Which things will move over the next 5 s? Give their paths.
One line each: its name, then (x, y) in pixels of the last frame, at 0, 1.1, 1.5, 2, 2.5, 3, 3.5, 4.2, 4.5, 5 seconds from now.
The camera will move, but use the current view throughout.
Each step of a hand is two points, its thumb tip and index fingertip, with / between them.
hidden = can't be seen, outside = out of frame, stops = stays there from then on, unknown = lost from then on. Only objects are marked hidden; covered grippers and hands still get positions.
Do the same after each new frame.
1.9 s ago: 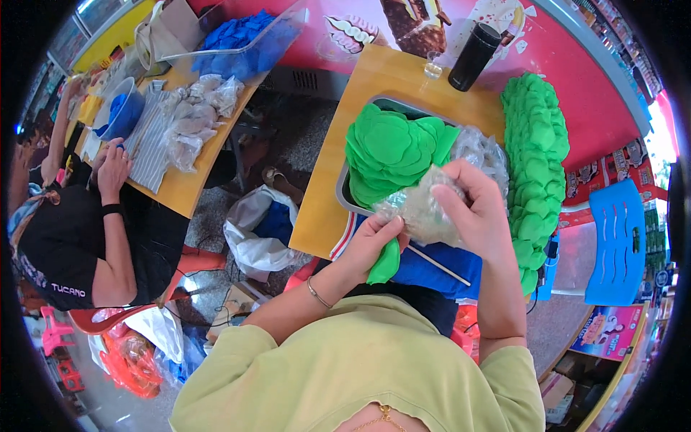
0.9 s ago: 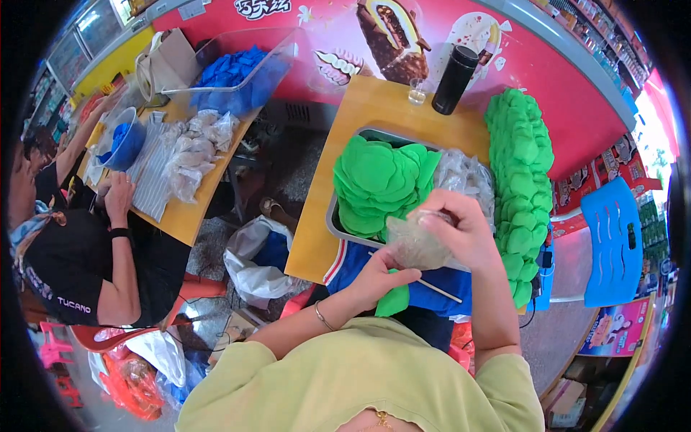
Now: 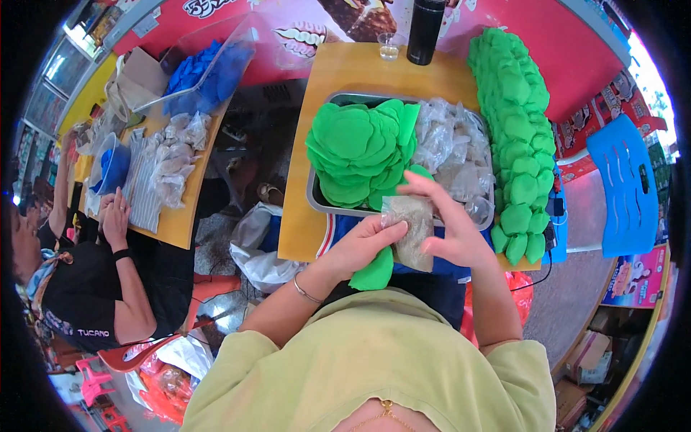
green fabric pouch: (374, 271) (366, 264) (380, 217) (383, 216) (388, 218) (383, 220) (387, 223) (386, 228) stops
small clear plastic bag of filling: (410, 230) (414, 223) (422, 222) (436, 211) (434, 214) (424, 219) (427, 224) (423, 229) (426, 230) (427, 237)
left hand: (405, 225)/(423, 222) (392, 226)/(402, 223) (366, 195)/(371, 182) (365, 193)/(362, 188) (372, 202)/(367, 195) (392, 210)/(387, 205) (400, 219)/(402, 210) (399, 218)/(401, 214) (399, 219)/(401, 213) (407, 228)/(408, 222)
right hand: (421, 236)/(425, 168) (414, 230)/(414, 205) (426, 228)/(421, 214) (427, 221)/(434, 200) (424, 217)/(437, 202) (416, 223)/(422, 214) (416, 227)/(419, 218) (415, 229)/(414, 219) (415, 229)/(420, 216) (416, 234)/(420, 227)

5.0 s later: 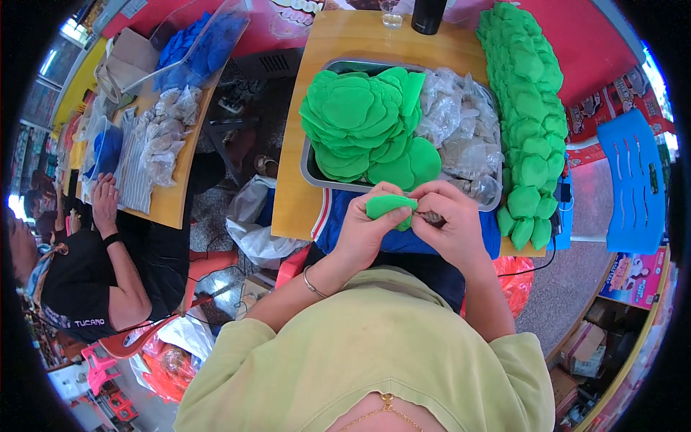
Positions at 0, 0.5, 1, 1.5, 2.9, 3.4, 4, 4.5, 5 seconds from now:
green fabric pouch: (391, 207) (396, 205) (386, 197) (387, 202) (385, 208) (386, 219) (400, 221) stops
left hand: (408, 205)/(409, 199) (416, 202)/(416, 188) (401, 193)/(399, 186) (401, 200)/(401, 188) (405, 215)/(403, 197) (404, 221)/(403, 206) (404, 213)/(412, 205) (407, 209)/(420, 193) (402, 205)/(415, 190)

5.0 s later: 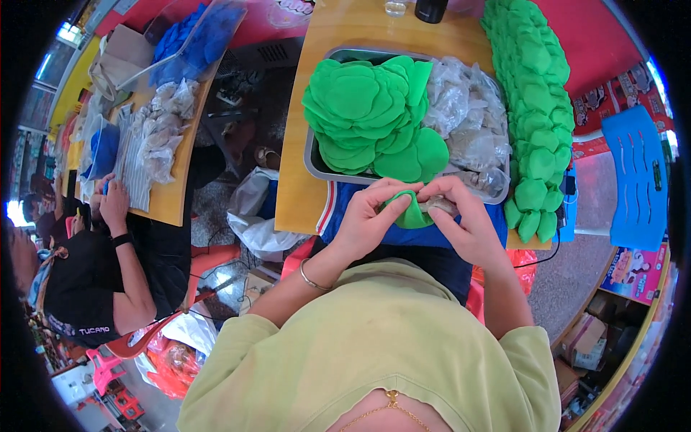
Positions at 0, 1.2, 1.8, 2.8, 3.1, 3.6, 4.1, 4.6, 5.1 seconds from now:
green fabric pouch: (410, 212) (414, 214) (406, 208) (396, 218) (397, 217) stops
small clear plastic bag of filling: (438, 206) (445, 215) (433, 205) (419, 228) (414, 224) (420, 205) (414, 215) hidden hidden
left hand: (410, 199)/(424, 184) (411, 194)/(428, 184) (420, 203)/(419, 168) (408, 185)/(420, 183) (410, 197)/(419, 187) (405, 210)/(401, 204) (400, 216)/(397, 212) stops
right hand: (433, 212)/(429, 190) (433, 210)/(432, 200) (421, 198)/(438, 184) (420, 243)/(418, 210) (425, 223)/(421, 209) (432, 211)/(434, 204) (425, 221)/(427, 208) (423, 224)/(419, 219) (417, 224)/(417, 219)

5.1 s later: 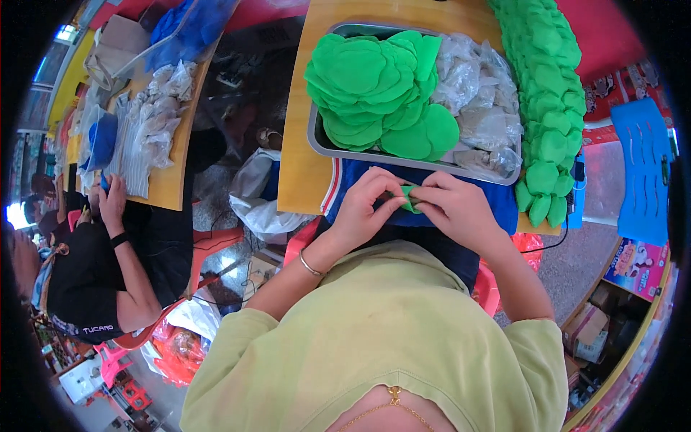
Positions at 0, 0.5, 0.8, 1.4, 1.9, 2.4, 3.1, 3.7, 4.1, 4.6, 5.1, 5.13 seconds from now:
green fabric pouch: (410, 199) (410, 197) (409, 200) (419, 192) (470, 175) (520, 206) (443, 138) (458, 137) (455, 142) (445, 144) (420, 142) (420, 145)
left hand: (405, 199)/(402, 192) (402, 212)/(408, 195) (401, 213)/(403, 199) (420, 206)/(420, 181) (424, 160)/(440, 126) (370, 118)/(466, 121) (432, 144)/(432, 113) (415, 135)/(428, 120) (448, 152)/(444, 122) (437, 140)/(442, 115) (428, 124)/(431, 116) (429, 126)/(432, 119)
right hand: (425, 204)/(426, 198) (426, 209)/(428, 197) (425, 209)/(425, 202) (435, 208)/(448, 192) (495, 143)/(492, 146) (493, 143)/(499, 151) (458, 146)/(469, 124) (471, 131)/(474, 119) (470, 135)/(470, 123) (455, 144)/(463, 137) (438, 162)/(443, 152) (437, 166)/(441, 155)

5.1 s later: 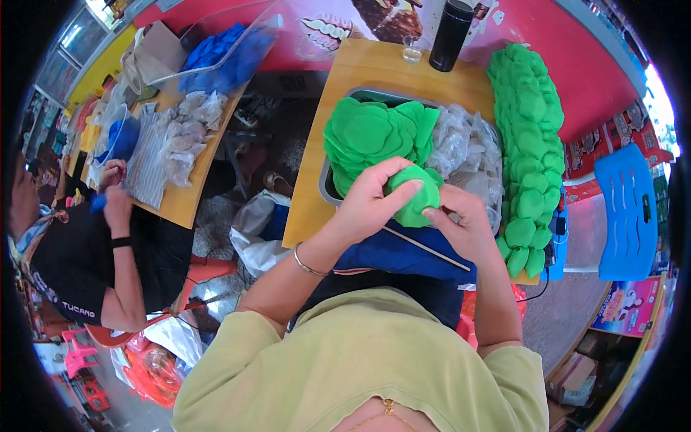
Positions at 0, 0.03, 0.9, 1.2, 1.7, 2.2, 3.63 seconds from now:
green fabric pouch: (413, 195) (414, 198) (416, 201) (407, 201) (400, 196) (409, 180) (515, 153)
left hand: (421, 181)/(424, 175) (422, 183)/(425, 177) (413, 188)/(420, 182) (407, 184)/(412, 178) (397, 178)/(402, 172) (410, 162)/(415, 161) (460, 200)/(467, 186)
right hand: (427, 213)/(432, 205) (426, 216)/(430, 207) (436, 214)/(433, 207) (426, 212)/(420, 192) (418, 205)/(424, 203) (416, 184)/(432, 174) (536, 153)/(535, 150)

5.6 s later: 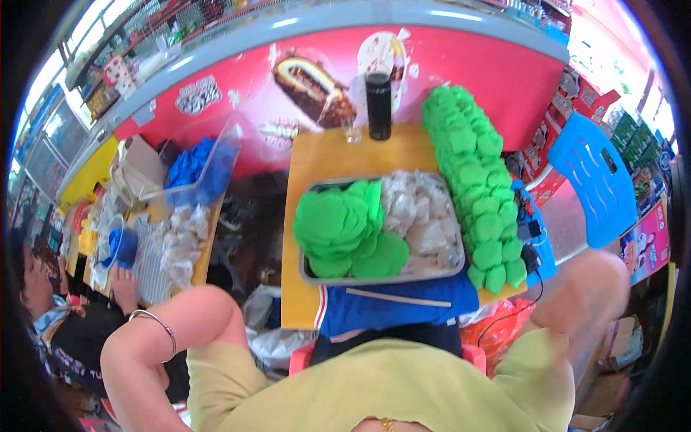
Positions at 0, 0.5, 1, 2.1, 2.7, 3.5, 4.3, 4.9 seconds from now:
green fabric pouch: hidden hidden hidden (366, 235) (359, 249) (367, 250) (359, 234) (371, 251)
left hand: outside outside outside (374, 259)/(360, 244) (365, 258)/(357, 257) (369, 255)/(369, 250) (358, 244)/(354, 236) (373, 257)/(368, 254)

